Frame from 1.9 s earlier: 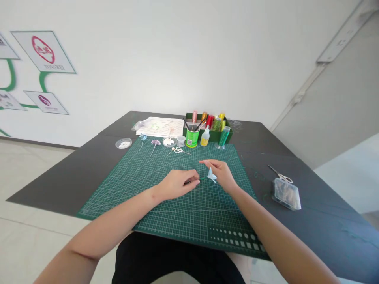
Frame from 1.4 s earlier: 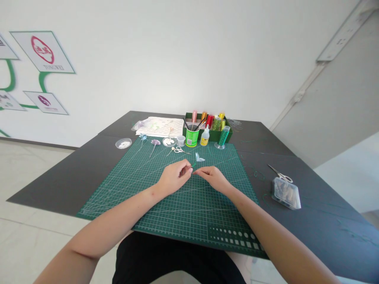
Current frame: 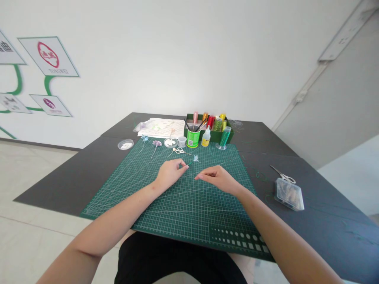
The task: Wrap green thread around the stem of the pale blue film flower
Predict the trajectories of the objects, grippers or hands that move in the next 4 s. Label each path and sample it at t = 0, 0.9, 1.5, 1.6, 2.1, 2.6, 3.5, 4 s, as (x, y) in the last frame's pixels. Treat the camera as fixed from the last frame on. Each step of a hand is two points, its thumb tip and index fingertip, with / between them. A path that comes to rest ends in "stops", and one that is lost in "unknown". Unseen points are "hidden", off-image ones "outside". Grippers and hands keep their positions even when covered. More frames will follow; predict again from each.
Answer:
pale blue film flower on a dark thread-wrapped stem: (194, 160) (207, 185) (210, 189) (210, 189) (210, 189) (210, 181) (196, 161) (196, 162)
left hand: (187, 166)/(185, 170) (197, 186)/(196, 187) (198, 188)/(196, 189) (199, 188)/(196, 189) (198, 188)/(195, 187) (198, 183)/(194, 182) (197, 169)/(186, 175) (197, 170)/(186, 177)
right hand: (197, 176)/(194, 182) (199, 172)/(194, 175) (201, 170)/(197, 174) (201, 170)/(198, 175) (201, 170)/(198, 173) (201, 169)/(198, 175) (200, 171)/(199, 179) (205, 163)/(205, 160)

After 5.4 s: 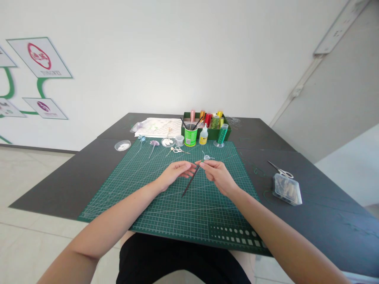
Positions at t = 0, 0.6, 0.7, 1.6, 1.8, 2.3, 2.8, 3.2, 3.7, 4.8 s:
pale blue film flower on a dark thread-wrapped stem: (202, 162) (200, 162) (200, 162) (198, 163) (198, 164) (199, 164) (199, 163) (202, 167) (204, 172) (197, 161)
left hand: (193, 164)/(196, 167) (198, 173)/(198, 178) (198, 173)/(198, 178) unknown
right hand: (198, 163)/(194, 166) (194, 167)/(195, 171) (194, 168)/(196, 171) (193, 169)/(197, 173) (192, 169)/(197, 175) (192, 169)/(195, 174) (194, 168)/(194, 168) (195, 171)/(197, 171) (194, 172)/(197, 174) (193, 170)/(194, 173)

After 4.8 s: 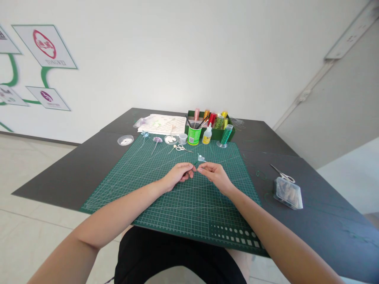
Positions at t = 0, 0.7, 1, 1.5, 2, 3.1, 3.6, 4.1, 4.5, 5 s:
pale blue film flower on a dark thread-wrapped stem: (200, 160) (196, 172) (204, 176) (195, 173) (207, 183) (210, 179) (210, 171) (200, 155) (199, 156) (204, 162)
left hand: (198, 169)/(198, 168) (194, 174)/(193, 183) (194, 175)/(192, 185) (193, 173)/(194, 181) (197, 180)/(198, 185) (199, 180)/(202, 180) (198, 174)/(199, 173) (195, 164)/(195, 161) (198, 165)/(194, 163) (201, 172)/(200, 169)
right hand: (196, 169)/(197, 172) (198, 171)/(197, 174) (201, 168)/(198, 171) (200, 171)/(196, 173) (203, 163)/(199, 162) (203, 164)/(200, 165) (198, 169)/(198, 173) (205, 162)/(201, 166) (202, 163)/(200, 163) (195, 166)/(196, 170)

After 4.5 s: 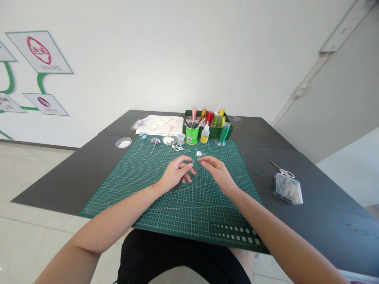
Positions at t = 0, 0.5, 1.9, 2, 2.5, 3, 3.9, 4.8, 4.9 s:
pale blue film flower on a dark thread-wrapped stem: (197, 155) (202, 161) (203, 159) (202, 159) (203, 160) (205, 165) (199, 158) (195, 155) (195, 154)
left hand: (196, 164)/(193, 163) (199, 171)/(198, 168) (199, 168)/(197, 176) (199, 168)/(197, 175) (198, 168)/(198, 177) (198, 170)/(196, 183) (196, 163)/(193, 173) (192, 162)/(191, 162) (192, 162)/(191, 162)
right hand: (200, 162)/(198, 162) (193, 166)/(195, 170) (197, 165)/(198, 174) (196, 165)/(197, 172) (197, 167)/(198, 169) (196, 167)/(195, 171) (196, 165)/(196, 167) (198, 166)/(193, 168) (197, 166)/(193, 168)

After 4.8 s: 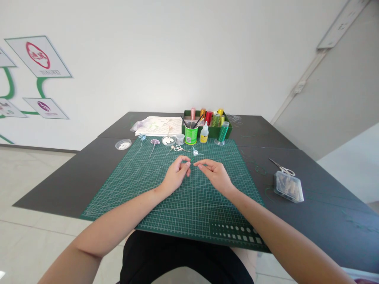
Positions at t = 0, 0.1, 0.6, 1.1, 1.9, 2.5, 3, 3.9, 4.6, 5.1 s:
pale blue film flower on a dark thread-wrapped stem: (194, 155) (194, 154) (198, 160) (205, 179) (207, 184) (208, 185) (209, 185) stops
left hand: (192, 162)/(190, 162) (191, 162)/(190, 162) (192, 167)/(192, 168) (197, 181)/(198, 184) (198, 182)/(198, 190) (198, 186)/(199, 188) (198, 184)/(200, 185) (200, 190)/(201, 191) (200, 188)/(199, 189) (200, 186)/(199, 186)
right hand: (197, 166)/(193, 168) (196, 166)/(193, 168) (193, 174)/(192, 177) (206, 156)/(201, 158) (208, 155)/(203, 156) (205, 157)/(201, 159) (208, 154)/(203, 155) (206, 154)/(203, 155) (206, 154)/(204, 155) (202, 159)/(202, 160)

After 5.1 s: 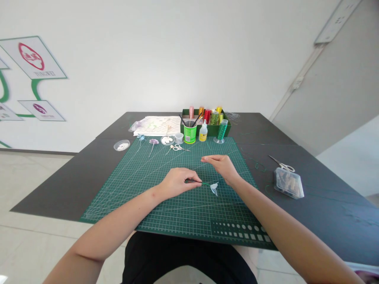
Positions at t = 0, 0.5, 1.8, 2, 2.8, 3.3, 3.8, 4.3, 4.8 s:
pale blue film flower on a dark thread-wrapped stem: (211, 186) (211, 181) (192, 154) (192, 155) (204, 178) (203, 175) (205, 178) (204, 176) (206, 180)
left hand: (201, 185)/(199, 185) (199, 182)/(198, 184) (183, 158)/(185, 164) (184, 159)/(186, 165) (195, 177)/(193, 185) (194, 176)/(193, 183) (195, 179)/(197, 182) (194, 179)/(195, 181) (196, 182)/(196, 183)
right hand: (202, 158)/(202, 159) (202, 162)/(202, 163) (194, 180)/(193, 185) (196, 183)/(195, 186) (199, 165)/(194, 168) (199, 167)/(195, 170) (199, 163)/(194, 166) stops

